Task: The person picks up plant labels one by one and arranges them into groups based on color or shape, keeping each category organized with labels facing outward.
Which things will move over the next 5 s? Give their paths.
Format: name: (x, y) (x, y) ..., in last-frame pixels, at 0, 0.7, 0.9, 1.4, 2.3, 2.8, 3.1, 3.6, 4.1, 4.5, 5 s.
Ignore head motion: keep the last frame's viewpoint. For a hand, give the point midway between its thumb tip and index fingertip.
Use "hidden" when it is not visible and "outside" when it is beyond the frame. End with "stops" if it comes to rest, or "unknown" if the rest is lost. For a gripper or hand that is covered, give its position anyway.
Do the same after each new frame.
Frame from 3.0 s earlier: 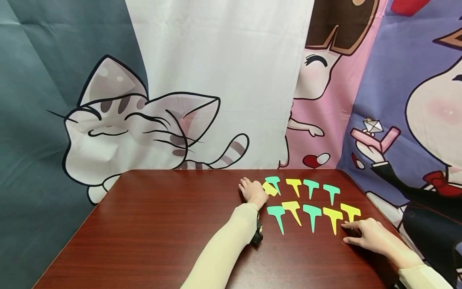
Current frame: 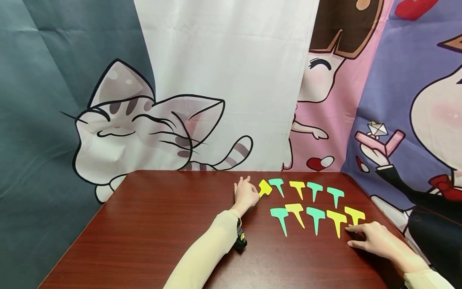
yellow T-shaped plant label: (263, 189) (240, 187) (234, 186) (221, 188) (198, 191) (185, 192) (180, 193) (170, 194) (163, 195) stops
left hand: (256, 198) (232, 194) (227, 194) (214, 196) (190, 198) (177, 199) (171, 200) (162, 204) (154, 205) stops

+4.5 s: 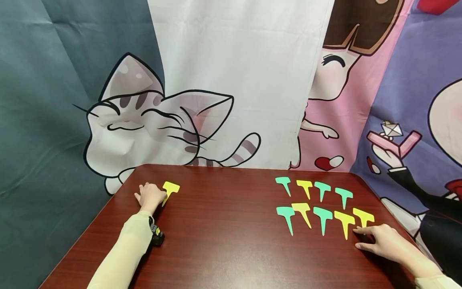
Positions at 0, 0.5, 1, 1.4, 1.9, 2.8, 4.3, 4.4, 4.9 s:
left hand: (160, 199) (160, 200) (159, 199) (160, 198) (161, 189) (168, 192) stops
right hand: (356, 242) (356, 242) (356, 242) (356, 243) (356, 242) (355, 243) (356, 239) (356, 235) (360, 222)

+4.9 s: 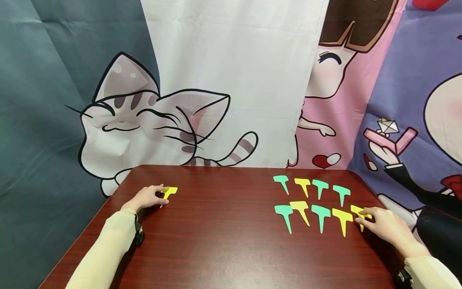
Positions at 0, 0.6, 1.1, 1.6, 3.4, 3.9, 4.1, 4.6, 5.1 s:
yellow T-shaped plant label: (361, 214) (361, 214) (362, 215) (364, 216) hidden hidden hidden (360, 212) (343, 206)
right hand: (358, 219) (363, 221) (367, 223) (371, 223) unknown

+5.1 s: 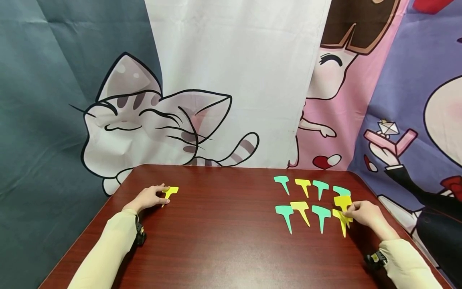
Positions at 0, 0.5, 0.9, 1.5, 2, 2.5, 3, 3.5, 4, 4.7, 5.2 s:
yellow T-shaped plant label: (344, 206) (324, 201) (307, 197) (285, 193) (265, 191) (246, 193) (229, 192) (213, 191) (202, 189) (194, 191) (193, 192)
right hand: (349, 216) (330, 212) (312, 208) (289, 202) (269, 200) (249, 201) (232, 200) (216, 198) (203, 197) (194, 199) (193, 197)

